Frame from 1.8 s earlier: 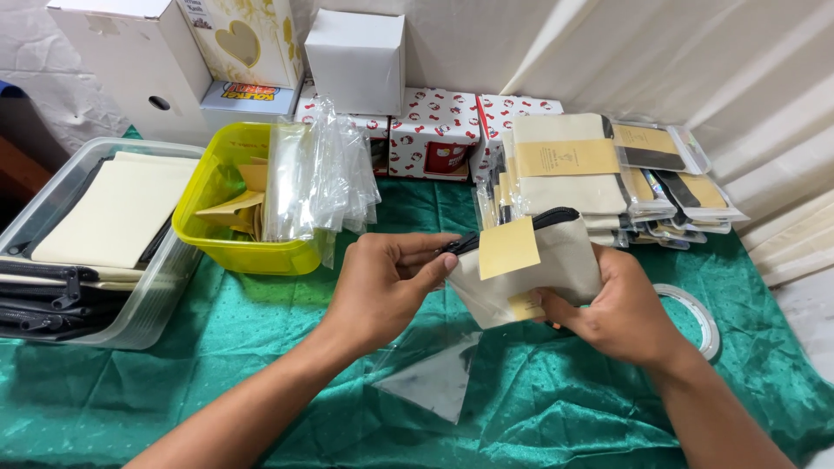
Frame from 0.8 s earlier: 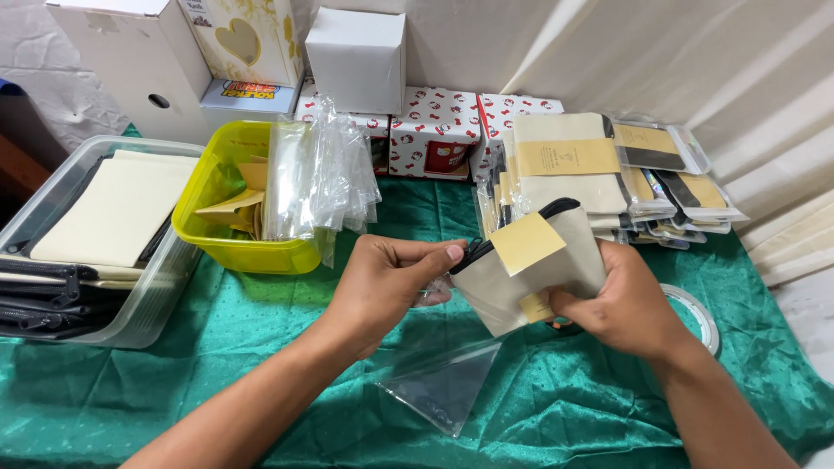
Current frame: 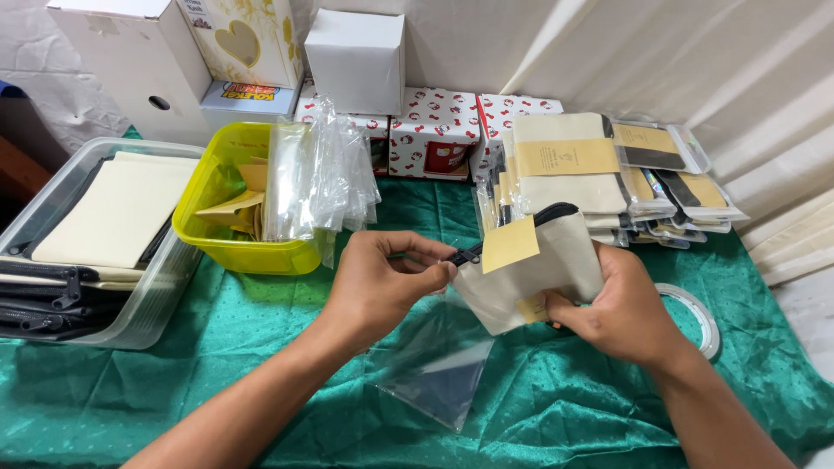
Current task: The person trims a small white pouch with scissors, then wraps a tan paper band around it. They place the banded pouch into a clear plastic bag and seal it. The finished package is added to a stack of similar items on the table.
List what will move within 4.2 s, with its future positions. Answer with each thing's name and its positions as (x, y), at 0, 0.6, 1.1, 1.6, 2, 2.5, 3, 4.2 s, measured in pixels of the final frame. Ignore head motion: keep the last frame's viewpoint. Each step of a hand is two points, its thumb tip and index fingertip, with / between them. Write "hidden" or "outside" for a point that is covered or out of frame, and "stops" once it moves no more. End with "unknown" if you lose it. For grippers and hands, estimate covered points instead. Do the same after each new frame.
cream pouch with black zipper: (530, 270) (525, 277) (509, 278) (520, 280) (534, 282) (542, 295) (542, 307) (506, 287)
tan paper band: (509, 246) (499, 254) (499, 252) (489, 274) (496, 294) (495, 313) (518, 299) (497, 276)
clear plastic bag: (437, 358) (436, 362) (420, 358) (418, 352) (423, 344) (431, 347) (409, 253) (444, 330)
left hand: (451, 271)/(452, 253) (458, 264)/(456, 245) (456, 250)/(463, 247) (452, 251)/(466, 249) (437, 241)/(463, 246) (460, 261)/(475, 263) (489, 300)/(499, 289) (472, 264)/(478, 262)
right hand: (543, 303)/(550, 293) (536, 299)/(539, 290) (528, 303)/(529, 294) (527, 300)/(518, 287) (528, 286)/(516, 279) (522, 292)/(516, 289) (534, 304)/(531, 268) (519, 314)/(510, 281)

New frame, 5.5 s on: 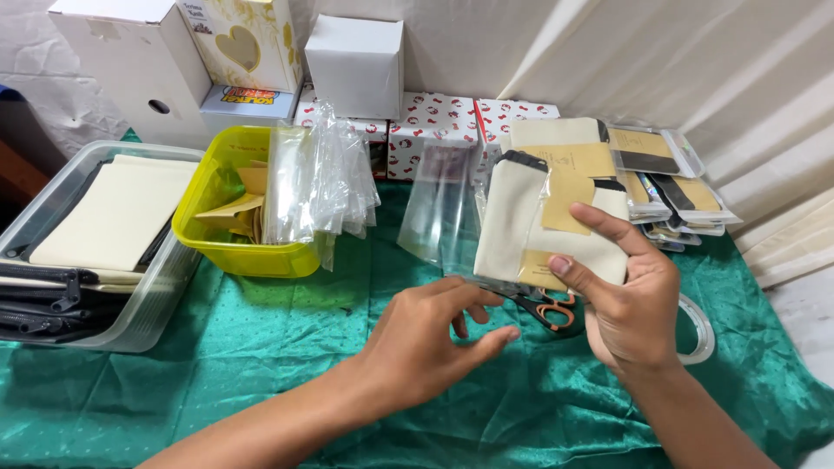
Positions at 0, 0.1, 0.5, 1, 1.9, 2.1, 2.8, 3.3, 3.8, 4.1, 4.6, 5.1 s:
cream pouch with black zipper: (541, 228) (541, 228) (527, 243) (491, 217) (486, 240) (481, 276) (459, 316) (453, 325) (451, 311) (482, 259) (472, 277) (456, 283)
tan paper band: (564, 208) (567, 209) (548, 221) (514, 200) (506, 219) (491, 247) (462, 294) (454, 307) (454, 280) (499, 232) (485, 247) (470, 255)
clear plastic bag: (456, 211) (461, 212) (456, 223) (434, 196) (414, 240) (399, 313) (372, 381) (374, 389) (366, 349) (401, 266) (400, 286) (386, 292)
left hand: (511, 336)/(501, 302) (520, 326)/(507, 293) (510, 306)/(497, 322) (495, 295)/(455, 273) (488, 308)/(483, 283) (460, 267)/(474, 253) (448, 251)/(458, 268) (446, 248)/(452, 272) (446, 241)/(467, 259) (481, 288)/(505, 274) (476, 296)/(497, 287) (474, 281)/(497, 260)
right hand: (552, 262)/(576, 210) (553, 263)/(578, 211) (538, 276)/(556, 224) (504, 254)/(523, 196) (507, 270)/(515, 218) (498, 302)/(508, 249) (484, 338)/(478, 300) (478, 345)/(470, 311) (472, 331)/(467, 286) (498, 285)/(508, 236) (489, 293)/(497, 241) (474, 312)/(482, 261)

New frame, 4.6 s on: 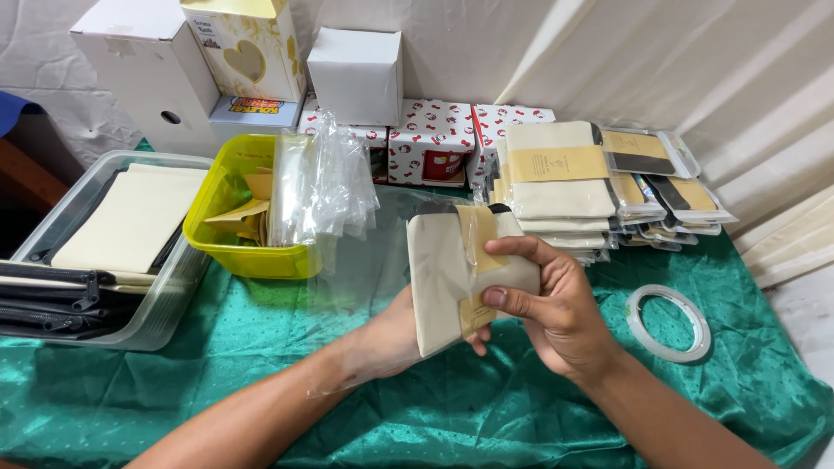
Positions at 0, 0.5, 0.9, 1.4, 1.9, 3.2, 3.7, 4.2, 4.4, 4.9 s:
cream pouch with black zipper: (467, 278) (451, 283) (447, 296) (447, 304) (443, 310) (450, 293) (456, 277) (453, 282) (451, 285) (437, 302)
tan paper band: (478, 248) (464, 256) (455, 269) (454, 277) (446, 284) (456, 263) (470, 246) (469, 253) (465, 254) (461, 268)
clear plastic bag: (397, 287) (384, 292) (370, 332) (366, 344) (364, 350) (377, 322) (378, 302) (380, 306) (379, 306) (373, 313)
clear plastic bag: hidden hidden hidden hidden hidden (293, 347) (289, 328) (292, 328) (294, 325) (300, 329)
left hand: (471, 295)/(492, 287) (468, 281)/(491, 261) (423, 226)/(467, 221) (433, 241)/(461, 241) (442, 249)/(453, 256) (438, 255)/(435, 258) (425, 245)/(427, 246) (391, 278)/(396, 277) (392, 281)/(399, 280) (397, 287)/(407, 285)
right hand: (482, 291)/(490, 242) (468, 310)/(475, 262) (466, 317)/(470, 274) (473, 310)/(467, 284) (471, 297)/(458, 285) (462, 315)/(465, 261) (471, 296)/(475, 261) (465, 297)/(476, 275) (465, 299)/(477, 274) (455, 320)/(457, 283)

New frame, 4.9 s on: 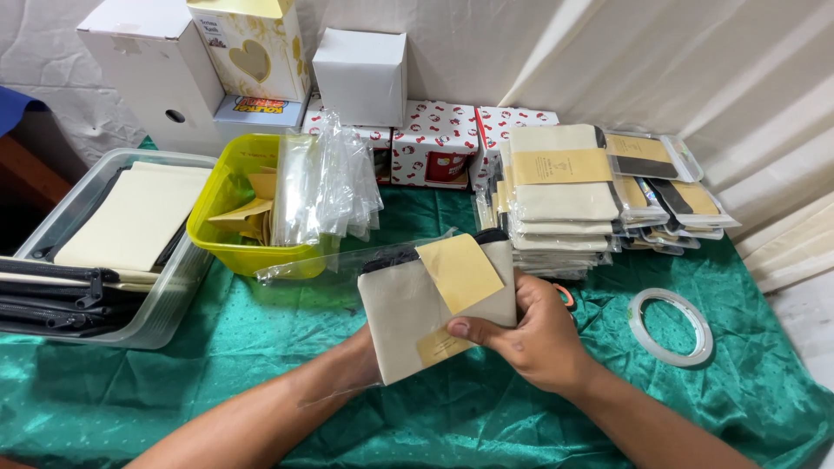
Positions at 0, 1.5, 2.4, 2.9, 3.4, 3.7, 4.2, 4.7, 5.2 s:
cream pouch with black zipper: (435, 306) (502, 250) (494, 259) (504, 258) (493, 269) (458, 244) (453, 252) (471, 261) (444, 242)
tan paper band: (460, 274) (523, 221) (499, 250) (510, 241) (470, 248) (466, 226) (458, 244) (476, 248) (446, 236)
clear plastic bag: (371, 317) (436, 241) (439, 235) (445, 236) (440, 230) (474, 216) (469, 222) (480, 235) (454, 226)
clear plastic bag: (297, 332) (319, 186) (242, 193) stops
left hand: (396, 291)/(406, 289) (341, 175)/(389, 193) (477, 277)/(454, 293) (467, 278)/(465, 289) (498, 320)/(461, 268) (463, 279)/(452, 241) (463, 280)/(441, 255) (474, 300)/(455, 257) (443, 260)/(435, 268)
right hand: (453, 326)/(456, 288) (535, 232)/(529, 261) (513, 270)/(518, 298) (528, 259)/(531, 280) (491, 292)/(501, 267) (481, 295)/(472, 261) (476, 295)/(487, 277) (485, 296)/(484, 289) (451, 319)/(473, 260)

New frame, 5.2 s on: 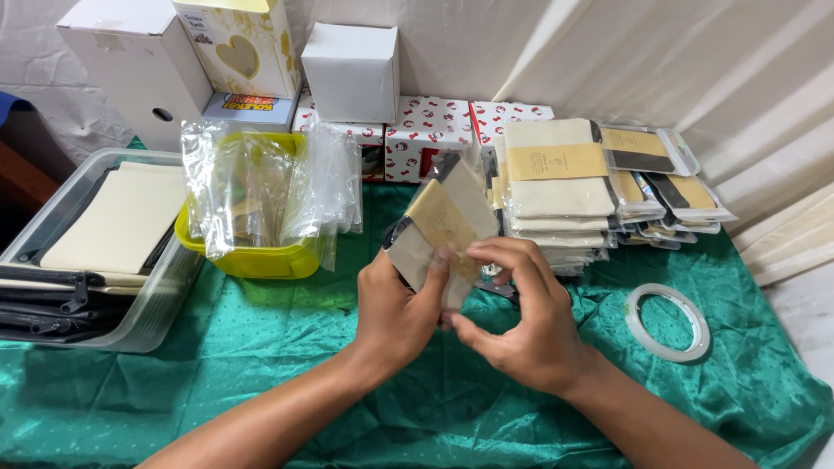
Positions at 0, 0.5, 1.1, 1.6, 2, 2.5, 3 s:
cream pouch with black zipper: (443, 234) (443, 235) (416, 229) (431, 256) (454, 253) (469, 286) (461, 317)
tan paper band: (446, 229) (450, 230) (424, 221) (428, 240) (432, 256) (449, 281) (437, 314)
clear plastic bag: (453, 219) (454, 219) (424, 224) (436, 256) (451, 256) (467, 289) (459, 314)
left hand: (443, 253)/(434, 262) (449, 254)/(430, 246) (408, 237)/(396, 235) (441, 252)/(409, 241) (462, 260)/(378, 192) (457, 251)/(444, 235) (442, 236)/(454, 238)
right hand: (452, 313)/(473, 252) (484, 274)/(487, 257) (457, 313)/(457, 306) (477, 306)/(477, 300) (528, 264)/(530, 262) (525, 249)/(522, 216) (495, 262)/(483, 258)

